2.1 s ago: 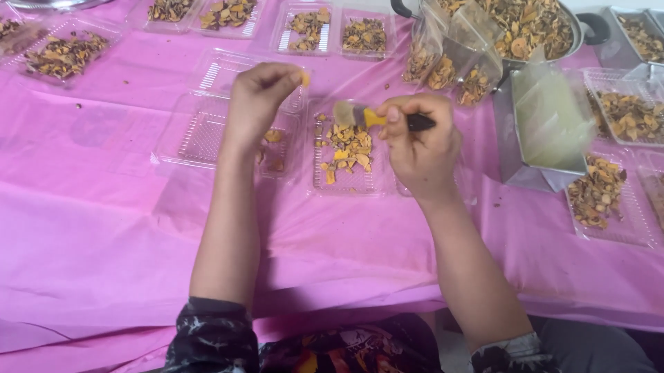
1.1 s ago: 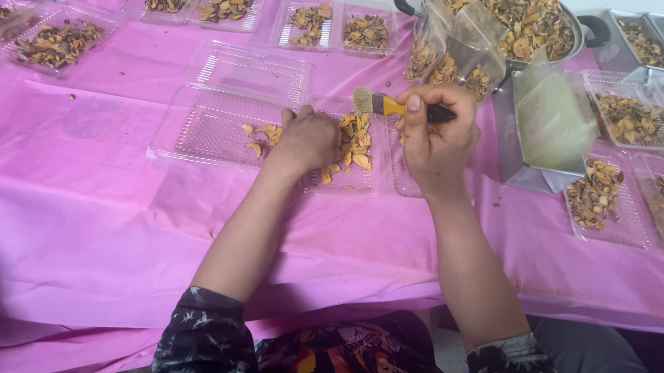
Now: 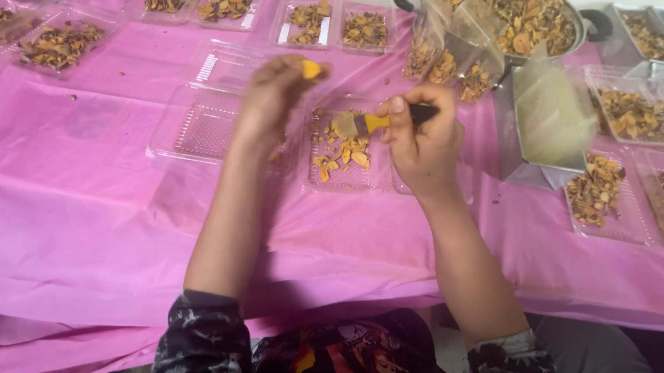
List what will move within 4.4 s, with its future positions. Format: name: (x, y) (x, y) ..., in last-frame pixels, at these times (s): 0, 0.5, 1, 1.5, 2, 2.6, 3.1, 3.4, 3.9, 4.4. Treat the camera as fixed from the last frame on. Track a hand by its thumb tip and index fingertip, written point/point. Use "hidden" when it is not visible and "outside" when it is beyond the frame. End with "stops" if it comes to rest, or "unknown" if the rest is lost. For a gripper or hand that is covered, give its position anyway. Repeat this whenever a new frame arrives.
yellow and black paintbrush: (381, 121) (404, 106) (404, 103) (396, 117) (405, 109) (412, 103) (408, 102) (406, 104) (413, 101) (414, 103)
dried orange root slice: hidden hidden (338, 88) (321, 84) hidden hidden hidden hidden hidden hidden
left hand: (309, 72)/(314, 77) (361, 149)/(359, 140) (332, 90)/(336, 92) (316, 87)/(309, 95) (336, 138)/(332, 144) (331, 134)/(325, 149) (314, 148)/(313, 148) (326, 153)/(319, 147) (328, 148)/(322, 148) (315, 141)/(316, 147)
right hand: (401, 106)/(406, 101) (429, 93)/(436, 95) (424, 105)/(431, 104) (428, 95)/(438, 93) (439, 89)/(449, 91) (443, 97)/(455, 95) (436, 95)/(446, 94) (436, 94)/(442, 94) (442, 88)/(445, 90) (437, 93)/(444, 92)

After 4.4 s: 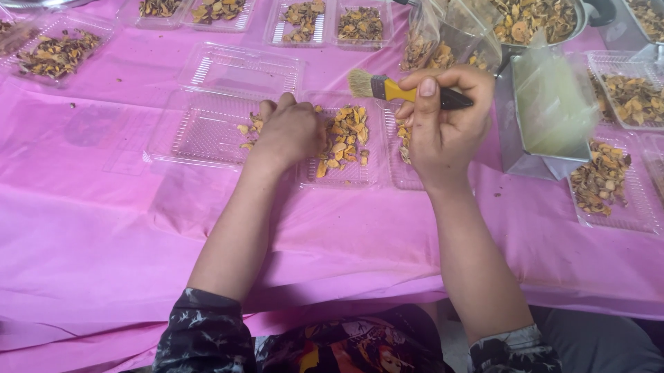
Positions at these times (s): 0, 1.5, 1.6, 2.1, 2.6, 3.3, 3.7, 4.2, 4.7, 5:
yellow and black paintbrush: (407, 93) hidden hidden (407, 96) (373, 126) (393, 110) (367, 129) (389, 101) (394, 106) (396, 106)
left hand: (312, 136)/(313, 142) (227, 343)/(233, 324) (240, 316)/(251, 287) (322, 138)/(328, 141) (322, 93)/(332, 94) (335, 149)/(318, 140) (326, 89)/(332, 84) (328, 93)/(334, 87) (309, 139)/(308, 133) (322, 141)/(317, 140)

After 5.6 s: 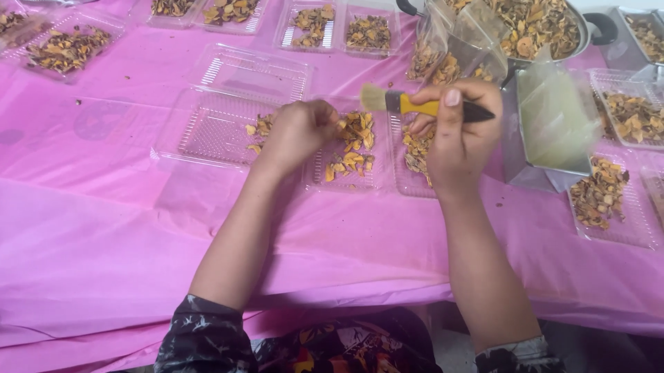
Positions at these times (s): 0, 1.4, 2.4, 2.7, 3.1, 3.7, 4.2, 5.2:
yellow and black paintbrush: (421, 106) (408, 119) (388, 117) (452, 103) (440, 104) (397, 110) (420, 100) (374, 128)
long dried orange root slice: hidden hidden (334, 107) (292, 119) (245, 133) stops
dried orange root slice: hidden hidden hidden hidden hidden (352, 94) (354, 96) (324, 83)
left hand: (337, 134)/(336, 129) (335, 146)/(332, 145) (325, 89)/(330, 97) (271, 115)/(276, 103) (331, 139)/(331, 142) (350, 98)/(359, 97) (349, 104)/(351, 94) (315, 86)/(325, 77)
right hand: (459, 90)/(446, 92) (437, 96)/(420, 105) (422, 109)/(401, 108) (493, 74)/(484, 80) (470, 76)/(465, 83) (424, 100)/(413, 99) (452, 96)/(441, 94) (390, 125)/(381, 119)

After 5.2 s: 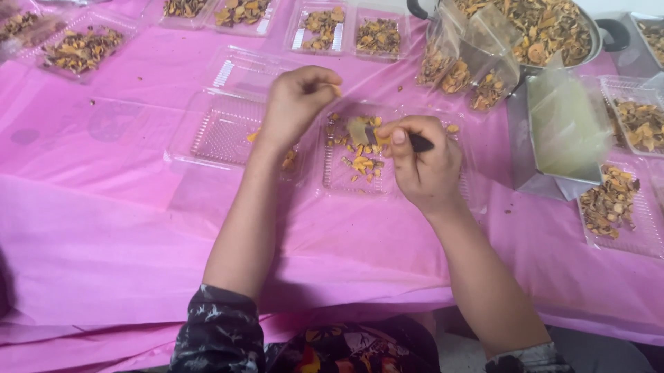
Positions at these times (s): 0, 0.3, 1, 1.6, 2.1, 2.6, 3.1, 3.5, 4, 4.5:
yellow and black paintbrush: (387, 137) (408, 124) (416, 120) (407, 141) (394, 127) (412, 123) (419, 120) (421, 123) (411, 130) (415, 132)
left hand: (328, 93)/(338, 84) (284, 107)/(278, 103) (354, 113)/(354, 109) (357, 97)/(362, 91) (358, 100)/(366, 93) (271, 98)/(286, 89) (355, 132)/(351, 132) (360, 103)/(365, 99) (274, 105)/(265, 109) (346, 145)/(342, 137)
right hand: (404, 135)/(394, 128) (426, 116)/(421, 117) (440, 117)/(425, 114) (425, 120)/(421, 127) (426, 120)/(418, 119) (429, 111)/(420, 115) (439, 114)/(428, 115) (447, 118)/(437, 118) (428, 113)/(420, 122) (428, 114)/(417, 122)

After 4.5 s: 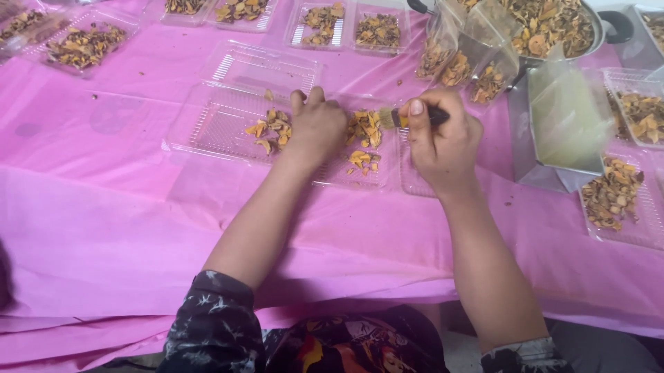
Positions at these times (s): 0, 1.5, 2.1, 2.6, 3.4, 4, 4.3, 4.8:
yellow and black paintbrush: (409, 117) (414, 112) (425, 98) (394, 122) (401, 120) (418, 99) (406, 112) (407, 103)
left hand: (344, 136)/(339, 128) (336, 120)/(331, 121) (346, 85)/(350, 87) (270, 90)/(274, 71) (356, 133)/(357, 131) (350, 115)/(349, 118) (347, 107)/(347, 113) (337, 97)/(343, 110)
right hand: (421, 98)/(411, 107) (436, 101)/(424, 106) (451, 113)/(443, 102) (407, 112)/(401, 111) (411, 108)/(402, 112) (442, 111)/(433, 102) (429, 102)/(416, 108) (449, 107)/(438, 106)

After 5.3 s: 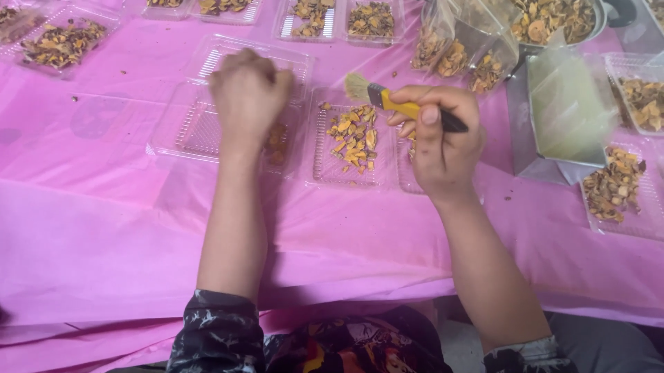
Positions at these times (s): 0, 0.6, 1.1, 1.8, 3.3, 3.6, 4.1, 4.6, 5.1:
yellow and black paintbrush: (403, 105) (410, 105) (405, 109) (414, 102) (396, 116) (398, 116) (410, 115) (421, 97) (404, 107)
dried orange root slice: hidden hidden hidden hidden hidden hidden (359, 83) (355, 89) (340, 87)
left hand: (278, 76)/(270, 94) (254, 72)/(251, 74) (346, 128)/(341, 123) (347, 97)/(351, 88) (316, 101)/(320, 110) (317, 109)/(322, 113) (353, 91)/(359, 103) (351, 96)/(353, 89) (340, 88)/(343, 84)
right hand: (429, 111)/(420, 99) (434, 107)/(427, 99) (428, 106)/(419, 105) (448, 107)/(435, 102) (416, 113)/(410, 109) (417, 112)/(410, 108) (438, 104)/(423, 101) (448, 110)/(439, 100) (428, 120)/(418, 107)

